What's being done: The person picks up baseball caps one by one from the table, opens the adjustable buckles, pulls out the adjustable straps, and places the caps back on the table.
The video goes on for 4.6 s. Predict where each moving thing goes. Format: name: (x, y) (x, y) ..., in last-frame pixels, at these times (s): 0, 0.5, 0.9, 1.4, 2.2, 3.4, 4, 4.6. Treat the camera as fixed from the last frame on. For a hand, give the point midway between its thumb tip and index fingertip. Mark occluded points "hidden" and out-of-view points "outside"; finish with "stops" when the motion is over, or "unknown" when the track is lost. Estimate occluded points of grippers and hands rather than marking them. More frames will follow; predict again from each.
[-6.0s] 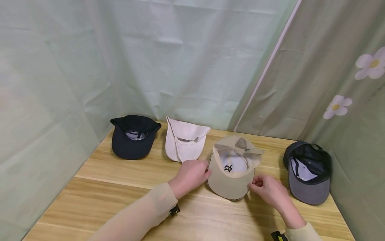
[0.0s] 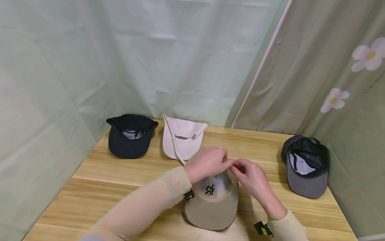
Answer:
left hand: (221, 163) (215, 160) (213, 160) (212, 161) (206, 160) (207, 158) (198, 160) (198, 155)

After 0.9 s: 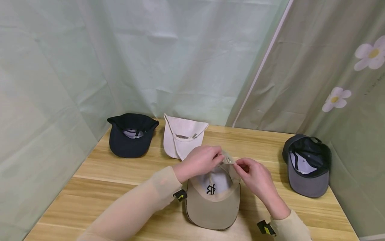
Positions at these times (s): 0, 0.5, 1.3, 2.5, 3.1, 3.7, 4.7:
left hand: (214, 159) (213, 160) (207, 159) (208, 157) (199, 159) (199, 155) (203, 157)

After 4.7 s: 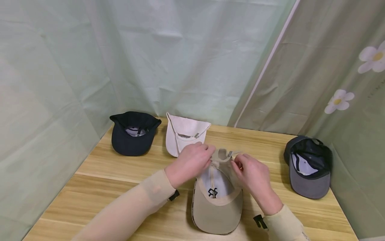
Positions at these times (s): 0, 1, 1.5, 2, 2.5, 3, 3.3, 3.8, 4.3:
left hand: (205, 157) (216, 158) (210, 156) (199, 155) (197, 156) (192, 156) (189, 156) (188, 163) (186, 174)
right hand: (228, 166) (227, 164) (230, 163) (233, 163) (231, 162) (228, 169) (227, 174) (228, 180) (233, 183)

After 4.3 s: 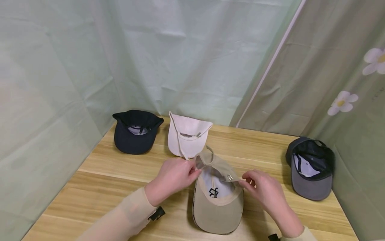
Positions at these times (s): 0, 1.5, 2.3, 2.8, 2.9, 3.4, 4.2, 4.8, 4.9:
beige baseball cap: (218, 191) (220, 187) (231, 168) (234, 158) (234, 157) (234, 150) (234, 148) (238, 149) (239, 149)
left hand: (188, 173) (188, 185) (196, 178) (193, 169) (194, 168) (204, 160) (207, 160) (215, 159) (216, 159)
right hand: (235, 183) (237, 206) (246, 182) (249, 170) (249, 169) (248, 162) (247, 160) (256, 165) (260, 166)

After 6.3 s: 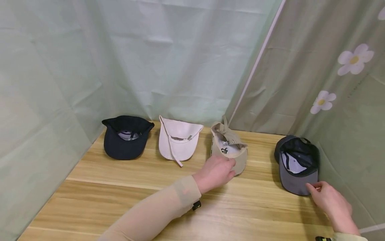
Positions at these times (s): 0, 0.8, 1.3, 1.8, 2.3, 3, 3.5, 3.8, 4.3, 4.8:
dark gray baseball cap: (297, 165) (296, 164) (292, 166) (284, 179) (272, 190) (254, 208) (235, 210) (223, 210) (207, 206) (205, 203)
left hand: (226, 170) (221, 172) (217, 171) (214, 172) (214, 175) (220, 179) (219, 178) (216, 178) (202, 173) (194, 166)
right hand: (306, 187) (310, 180) (300, 185) (293, 203) unknown

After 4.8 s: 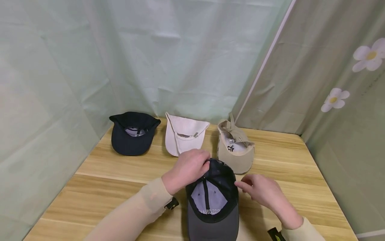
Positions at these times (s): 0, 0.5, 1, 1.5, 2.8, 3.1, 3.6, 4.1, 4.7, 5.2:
left hand: (201, 164) (199, 161) (201, 160) (199, 158) (209, 166) (208, 166) (204, 162) (207, 163) (208, 166) (212, 166)
right hand: (231, 186) (220, 171) (216, 176) (218, 175) (218, 168) (216, 168) (218, 171) (212, 173) (219, 173) (218, 170)

